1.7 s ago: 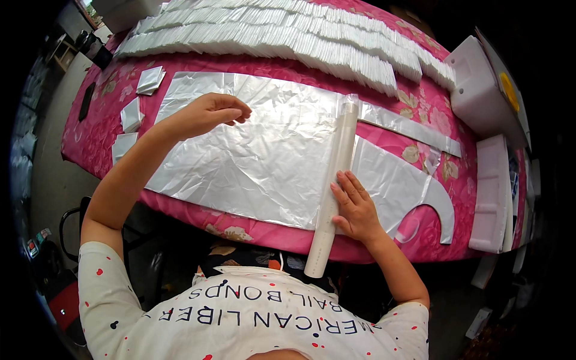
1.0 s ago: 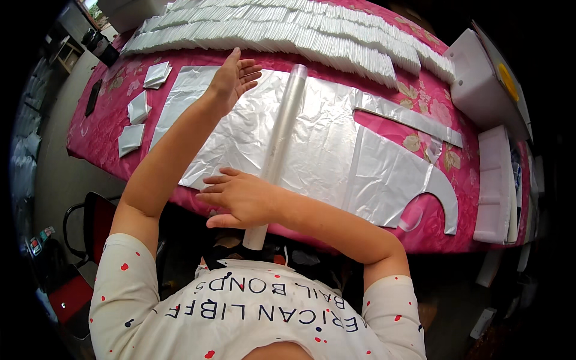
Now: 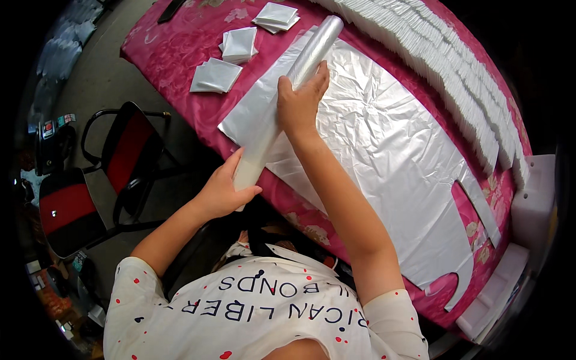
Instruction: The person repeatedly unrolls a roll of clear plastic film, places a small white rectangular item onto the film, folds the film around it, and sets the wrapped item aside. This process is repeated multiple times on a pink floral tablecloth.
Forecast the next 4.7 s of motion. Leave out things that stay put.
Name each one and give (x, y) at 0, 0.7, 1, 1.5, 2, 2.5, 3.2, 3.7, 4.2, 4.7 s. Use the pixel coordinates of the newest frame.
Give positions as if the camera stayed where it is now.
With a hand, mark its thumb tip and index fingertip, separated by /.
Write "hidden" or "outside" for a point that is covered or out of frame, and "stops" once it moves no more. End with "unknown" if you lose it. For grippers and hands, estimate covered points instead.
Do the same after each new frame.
white plastic tube: (278, 110) (386, 143) (392, 166) (375, 157) (373, 166) (376, 169) (341, 197) (339, 207) (343, 207) (340, 211)
thin translucent plastic apron: (275, 101) (394, 142) (402, 166) (391, 157) (391, 162) (397, 161) (361, 195) (360, 202) (361, 202) (360, 208)
left hand: (259, 190)/(251, 152) (331, 224)/(332, 196) (336, 262)/(351, 225) (347, 245)/(353, 212) (331, 251)/(360, 233) (339, 200)/(341, 191) (291, 229)/(282, 218) (289, 240)/(283, 219) (285, 241)/(285, 220) (282, 247)/(284, 225)
right hand: (286, 77)/(316, 62) (413, 116)/(407, 95) (435, 134)/(416, 102) (377, 192)/(359, 162) (377, 212)/(364, 176) (332, 211)/(337, 195) (424, 171)/(418, 168) (426, 168)/(419, 176) (428, 167)/(422, 176) (425, 177)/(422, 184)

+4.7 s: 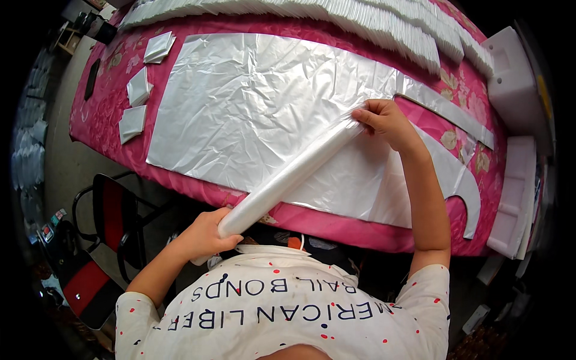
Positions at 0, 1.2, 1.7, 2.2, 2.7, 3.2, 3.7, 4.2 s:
white plastic tube: (279, 185) (324, 162) (324, 162) (399, 123) (332, 159) (349, 79) stops
thin translucent plastic apron: (295, 173) (358, 140) (359, 141) (353, 149) (351, 137) (338, 158) (323, 202) (328, 186)
left hand: (239, 241)/(237, 220) (305, 233)/(328, 195) (310, 240)/(332, 195) (315, 241)/(335, 198) (312, 237)/(335, 201) (295, 229)/(315, 218) (303, 220)/(322, 200) (316, 186)/(318, 142)
right hand: (356, 110)/(359, 119) (379, 84)/(380, 90) (385, 98)/(385, 86) (405, 144)/(414, 122) (350, 172)/(342, 146) (360, 112)/(352, 80) (338, 187)/(326, 171) (346, 164)/(341, 160)

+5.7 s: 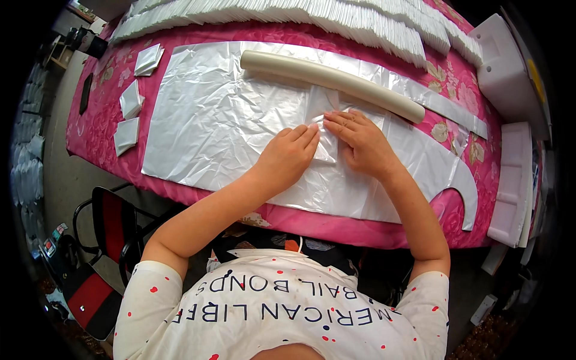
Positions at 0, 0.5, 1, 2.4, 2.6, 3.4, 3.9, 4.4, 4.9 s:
white plastic tube: (335, 79) (335, 79) (335, 79) (335, 79) (335, 79) (330, 82) (317, 141) (362, 161) (369, 166)
thin translucent plastic apron: (322, 139) (313, 167) (308, 134) (242, 192) (215, 203) (149, 58) stops
thin translucent plastic apron: (297, 126) (297, 126) (297, 126) (297, 126) (297, 126) (297, 126) (297, 126) (319, 136) (328, 139)
left hand: (303, 157)/(318, 136) (291, 182)/(308, 162) (294, 145)/(275, 110) (239, 223)/(248, 224) (220, 212)/(225, 212) (160, 67)/(153, 50) (312, 167)/(312, 114) (365, 187)/(379, 148) (374, 197)/(394, 160)
right hand: (345, 140)/(328, 125) (329, 170)/(322, 161) (323, 137)/(331, 151) (225, 186)/(233, 143) (209, 218)/(212, 174) (323, 138)/(338, 100) (341, 183)/(349, 153) (465, 191)/(469, 185) (444, 190)/(447, 190)

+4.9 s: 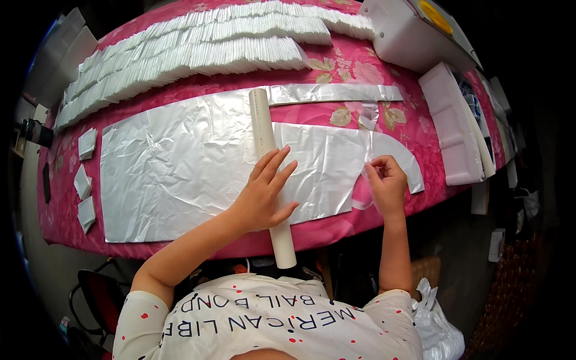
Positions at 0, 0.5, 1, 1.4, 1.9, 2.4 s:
thin translucent plastic apron: (243, 166) (216, 173) (195, 173) (198, 169) stops
left hand: (291, 202)/(294, 162) (155, 185)/(158, 182) (235, 183)/(240, 156) (253, 192)/(250, 160) stops
right hand: (367, 167)/(370, 166) (283, 234)/(294, 220) (270, 253)/(284, 248) (265, 211)/(284, 216) (281, 88)/(277, 88) (324, 52)/(318, 40)

